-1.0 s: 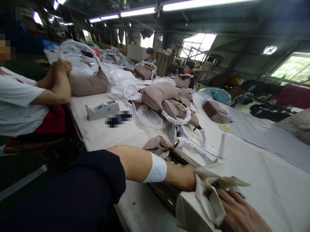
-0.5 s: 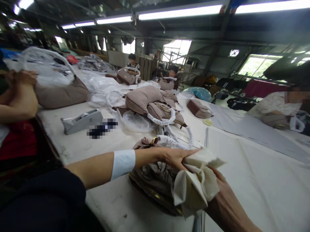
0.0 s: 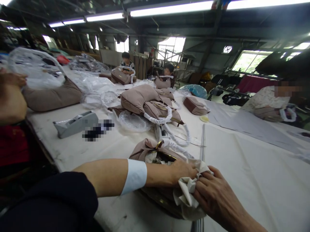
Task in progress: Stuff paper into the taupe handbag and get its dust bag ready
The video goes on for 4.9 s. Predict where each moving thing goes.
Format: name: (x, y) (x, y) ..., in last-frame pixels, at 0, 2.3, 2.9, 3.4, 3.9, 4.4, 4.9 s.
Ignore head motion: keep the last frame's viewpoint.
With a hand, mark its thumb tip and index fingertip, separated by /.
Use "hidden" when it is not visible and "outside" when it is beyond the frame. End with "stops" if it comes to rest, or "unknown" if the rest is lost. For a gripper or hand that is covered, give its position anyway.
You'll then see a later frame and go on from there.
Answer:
taupe handbag with wrapped handle: (162, 184) (169, 190) (170, 191) (165, 187) (166, 189) (164, 184) (167, 187)
crumpled stuffing paper: (191, 190) (173, 178) (178, 183) (171, 177) (172, 176) (172, 171) (176, 174)
left hand: (193, 176)/(193, 178) (145, 179)/(144, 162) unknown
right hand: (195, 183)/(197, 194) outside/(202, 218) (202, 224)/(199, 222) outside/(198, 222) (208, 228)/(205, 208) (191, 208)/(189, 197) (205, 214)/(202, 200)

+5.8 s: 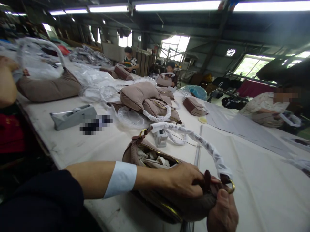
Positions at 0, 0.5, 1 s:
right hand: (222, 188)/(214, 178) (224, 188)/(210, 178) (223, 180)/(206, 178)

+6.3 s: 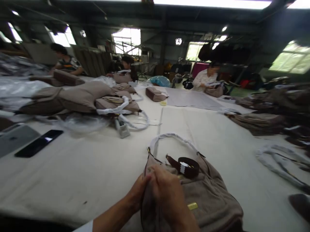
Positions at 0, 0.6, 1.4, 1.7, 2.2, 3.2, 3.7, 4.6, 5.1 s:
taupe handbag with gold plate: (194, 197) (121, 188) (126, 190) (119, 192) (101, 198) (68, 159) (73, 162) (78, 162) (78, 162)
coiled dark brown strap: (187, 167) (141, 157) (146, 150) (146, 148) (145, 151) (120, 155) stops
large cream paper sheet: (213, 142) (213, 142) (213, 142) (213, 142) (213, 142) (213, 142) (213, 142) (184, 144) (193, 146)
left hand: (153, 172)/(160, 172) (123, 168)/(127, 165) (141, 180)/(141, 175) (139, 198)/(137, 193) (100, 227)/(101, 210) (95, 152)/(86, 153) (96, 155)/(89, 156) (183, 203)/(180, 177) (173, 154)/(175, 158)
right hand: (155, 174)/(150, 174) (145, 163)/(143, 159) (148, 156)/(147, 152) (147, 154)/(147, 149) (145, 156)/(146, 152) unknown

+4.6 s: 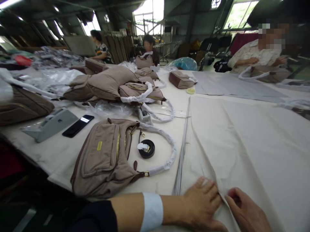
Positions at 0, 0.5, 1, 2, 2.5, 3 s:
large cream paper sheet: (247, 158) (288, 174) (242, 188) hidden hidden (158, 123)
large cream paper sheet: hidden (192, 194) (192, 194) (192, 194) (192, 194) (241, 147)
left hand: outside/(222, 193) (214, 162)/(214, 166) (165, 162)/(162, 158) unknown
right hand: (228, 194)/(230, 198) (221, 190)/(225, 200) (291, 194)/(294, 193) unknown

